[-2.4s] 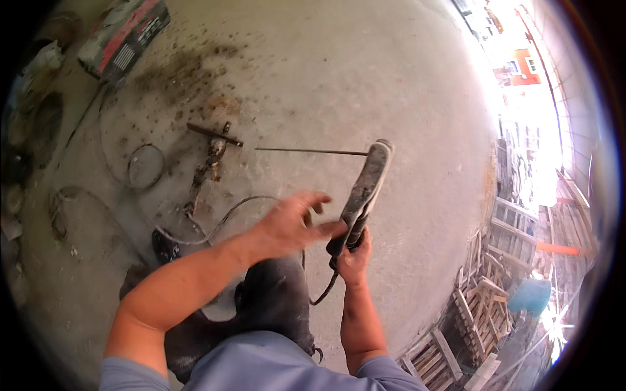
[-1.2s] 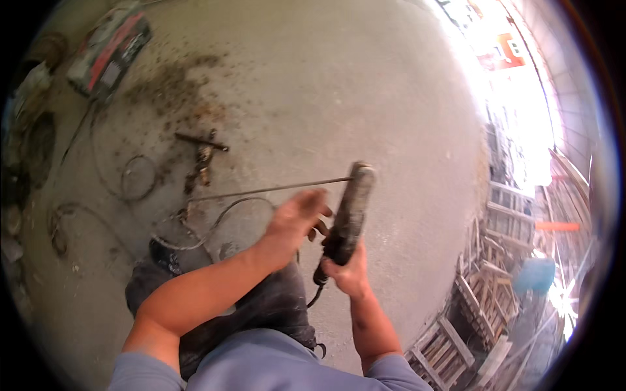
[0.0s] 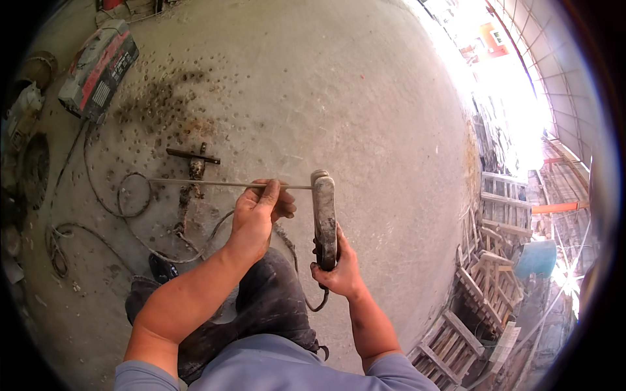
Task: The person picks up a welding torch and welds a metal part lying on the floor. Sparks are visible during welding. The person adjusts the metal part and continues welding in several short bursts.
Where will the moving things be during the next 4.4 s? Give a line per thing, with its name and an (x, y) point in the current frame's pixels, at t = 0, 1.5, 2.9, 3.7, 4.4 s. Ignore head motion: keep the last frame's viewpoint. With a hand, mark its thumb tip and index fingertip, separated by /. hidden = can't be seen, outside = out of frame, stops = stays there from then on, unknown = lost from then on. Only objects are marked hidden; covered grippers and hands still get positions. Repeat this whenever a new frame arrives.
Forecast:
welding electrode holder with rod: (325, 221) (325, 215) (282, 198) (271, 187) (269, 189)
left hand: (274, 182)/(281, 185) (300, 189)/(301, 185) (190, 210)/(180, 209) (198, 186)/(176, 169) (220, 175)/(195, 152)
right hand: (314, 266)/(332, 219) (307, 256)/(331, 212) (295, 247)/(308, 214) (283, 232)/(293, 199) (282, 234)/(291, 201)

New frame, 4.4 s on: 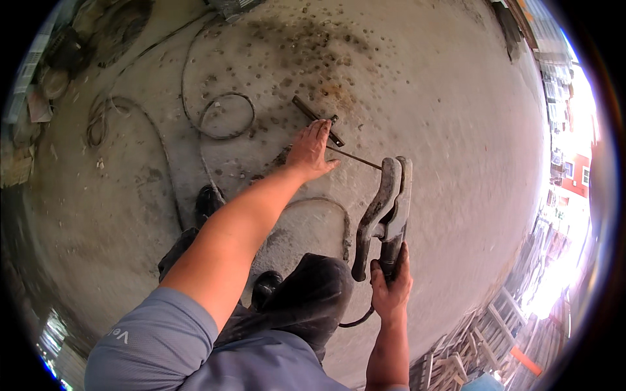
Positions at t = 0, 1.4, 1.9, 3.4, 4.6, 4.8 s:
welding electrode holder with rod: (389, 217) (370, 216) (368, 215) (359, 216) (350, 224) (371, 222)
left hand: (336, 160)/(326, 120) (319, 170)/(307, 128) (318, 170)/(302, 127) unknown
right hand: (375, 267)/(400, 241) (370, 264)/(391, 235) (372, 262)/(392, 231) (359, 261)/(381, 230) (355, 272)/(375, 240) (368, 272)/(390, 243)

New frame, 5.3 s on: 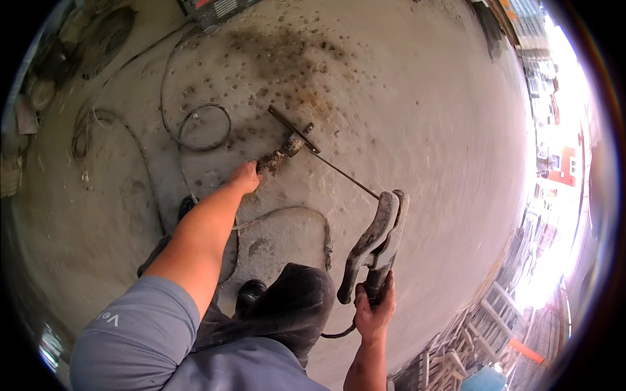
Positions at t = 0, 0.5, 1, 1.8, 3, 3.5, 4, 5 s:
welding electrode holder with rod: (379, 246) (378, 247) (383, 248) (379, 257) (372, 255) (372, 250) (373, 246) (366, 253)
left hand: (260, 177)/(252, 164) (261, 179)/(256, 169) (263, 180)/(260, 175) (273, 187)/(258, 172) (267, 174)/(258, 164) (269, 178)/(265, 168) (258, 188)/(253, 164) (252, 165)/(255, 147)
right hand: (359, 289)/(385, 270) (358, 289)/(382, 269) (362, 290)/(384, 272) (361, 295)/(385, 276) (352, 294)/(375, 277) (357, 291)/(380, 270) (354, 286)/(375, 269) (348, 293)/(369, 275)

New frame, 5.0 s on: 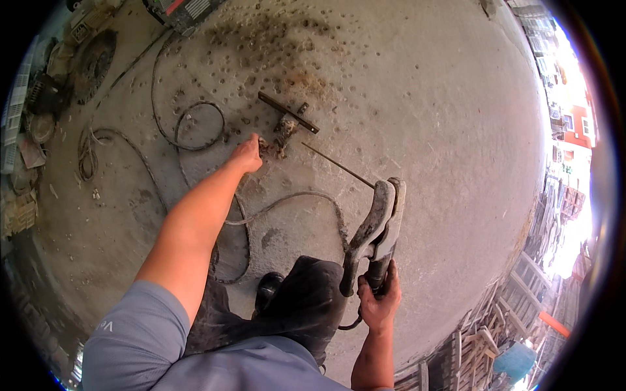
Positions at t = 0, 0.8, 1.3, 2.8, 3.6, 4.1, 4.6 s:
welding electrode holder with rod: (379, 235) (381, 238) (377, 233) (371, 216) (315, 223) (297, 216) (291, 218)
rusty T-shaped metal part: (281, 134) (279, 133) (281, 134) (267, 139) stops
left hand: (253, 156)/(254, 137) (251, 155)/(252, 132) (260, 156)/(255, 130) (280, 153)/(267, 114) (251, 132)/(242, 119) (256, 126)/(250, 123) (255, 124)/(249, 121)
right hand: (362, 281)/(385, 259) (361, 282)/(385, 261) (359, 280)/(383, 258) (358, 268)/(383, 242) (328, 277)/(345, 240) (321, 264)/(330, 225) (322, 266)/(326, 226)

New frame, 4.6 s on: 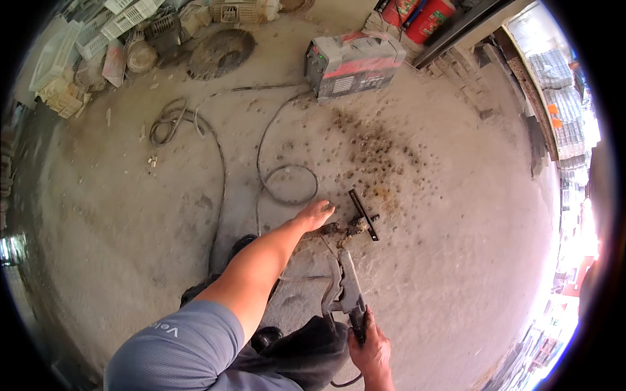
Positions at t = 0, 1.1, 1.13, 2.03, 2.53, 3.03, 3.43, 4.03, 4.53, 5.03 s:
welding electrode holder with rod: (346, 293) (356, 270) (354, 268) (345, 261) (344, 260) (343, 260) (347, 260) (350, 267) stops
left hand: (334, 208)/(326, 202) (317, 179)/(313, 180) (313, 177)/(310, 178) (301, 177)/(299, 178) (300, 178)/(299, 180) (301, 176)/(295, 174) (297, 179)/(292, 175) (320, 197)/(312, 179) (313, 184)/(306, 173) (312, 181)/(304, 171)
right hand: (351, 335)/(371, 308) (371, 318)/(387, 283) (371, 315)/(386, 278) (365, 305)/(377, 269) (364, 305)/(377, 269) (363, 308)/(375, 271) (367, 305)/(379, 268) (367, 309)/(380, 275) stops

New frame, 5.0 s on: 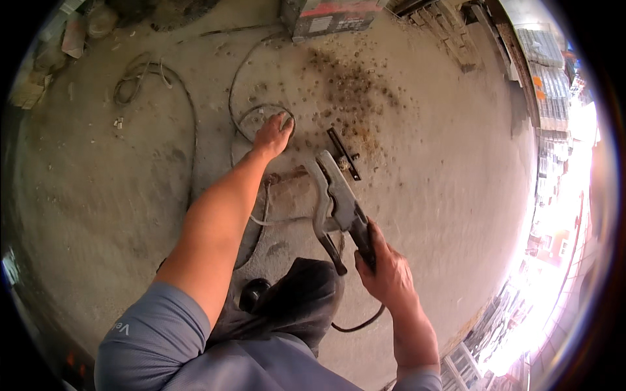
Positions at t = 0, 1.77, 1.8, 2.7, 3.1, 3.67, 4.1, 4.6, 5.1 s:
welding electrode holder with rod: (340, 207) (409, 230) (412, 236) (399, 238) (397, 236) (397, 235) (415, 247) (397, 242) (393, 238)
left hand: (291, 122)/(282, 112) (303, 120)/(298, 109) (305, 122)/(300, 110) (338, 179)/(341, 146) (342, 183)/(345, 153) (347, 188)/(349, 158) (347, 142)/(339, 114) (339, 131)/(333, 117) (344, 176)/(354, 148)
right hand: (361, 256)/(373, 216) (398, 271)/(416, 250) (398, 273)/(417, 254) (382, 274)/(401, 259) (382, 272)/(400, 257) (382, 272)/(400, 255) (397, 285)/(414, 268) (380, 280)/(399, 263) (377, 272)/(397, 258)

